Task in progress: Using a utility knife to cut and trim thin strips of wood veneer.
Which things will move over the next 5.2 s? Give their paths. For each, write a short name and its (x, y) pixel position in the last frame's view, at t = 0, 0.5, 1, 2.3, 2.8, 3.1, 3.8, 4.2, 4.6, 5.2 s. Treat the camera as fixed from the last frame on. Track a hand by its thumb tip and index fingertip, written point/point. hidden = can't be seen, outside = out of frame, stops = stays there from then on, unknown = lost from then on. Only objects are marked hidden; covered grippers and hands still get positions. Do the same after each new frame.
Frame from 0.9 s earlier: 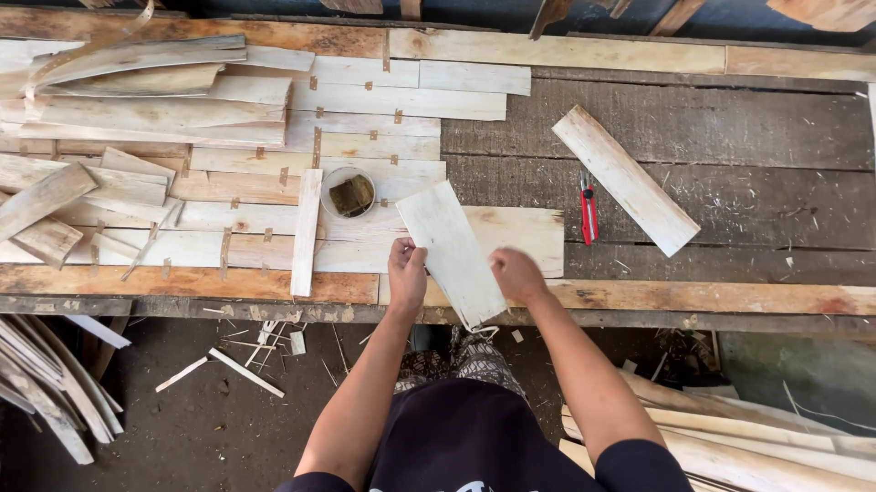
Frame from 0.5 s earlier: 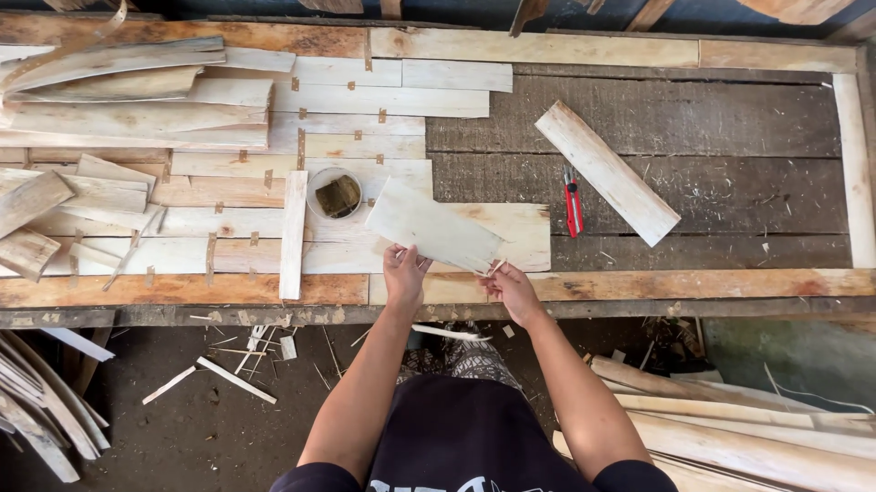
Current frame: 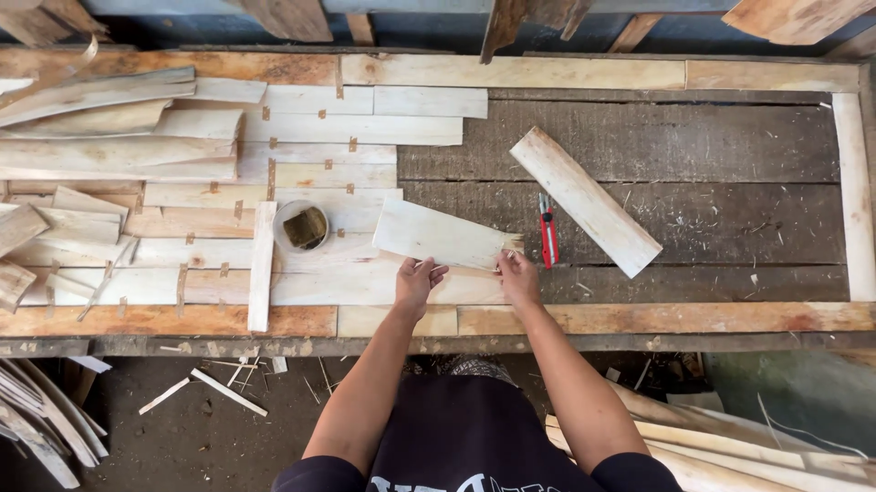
pale tapered veneer piece: (443, 236) (447, 218) (442, 210) (450, 168) stops
red utility knife: (549, 235) (542, 226) (535, 215) (467, 146) (457, 138) (454, 142) (474, 140) (465, 144) stops
left hand: (431, 258)/(432, 257) (442, 240)/(442, 242) (437, 230)/(438, 233) (436, 148)/(434, 144) (433, 147)/(430, 147) (433, 148)/(432, 138) (433, 156)/(435, 146) stops
right hand: (499, 256)/(498, 255) (542, 239)/(556, 223) (519, 219)/(528, 231) (464, 149)/(466, 141) (457, 142)/(458, 127) (452, 146)/(457, 134) (467, 137)/(475, 141) (476, 142)/(464, 131) (478, 141)/(462, 135) (486, 134)/(459, 133)

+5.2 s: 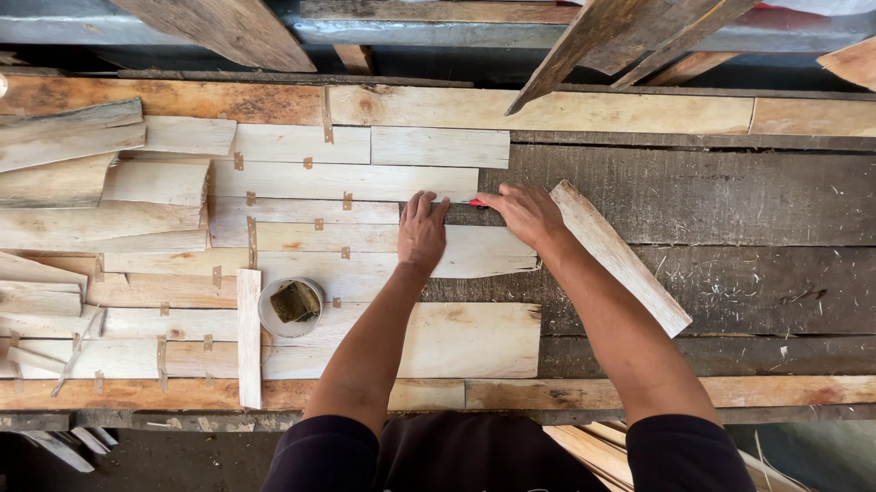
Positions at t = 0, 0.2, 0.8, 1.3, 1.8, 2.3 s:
red utility knife: (478, 202) (476, 202) (510, 203) (511, 203) (521, 227) (467, 221)
left hand: (442, 220)/(445, 199) (441, 220)/(446, 198) (438, 219)/(445, 199) (440, 216)/(442, 211) (446, 218)/(437, 203) (432, 273)/(432, 269)
right hand: (512, 202)/(479, 195) (510, 203)/(479, 195) (532, 203)/(512, 196) (504, 216)/(515, 211) (513, 238)/(516, 234) (466, 227)/(467, 216)

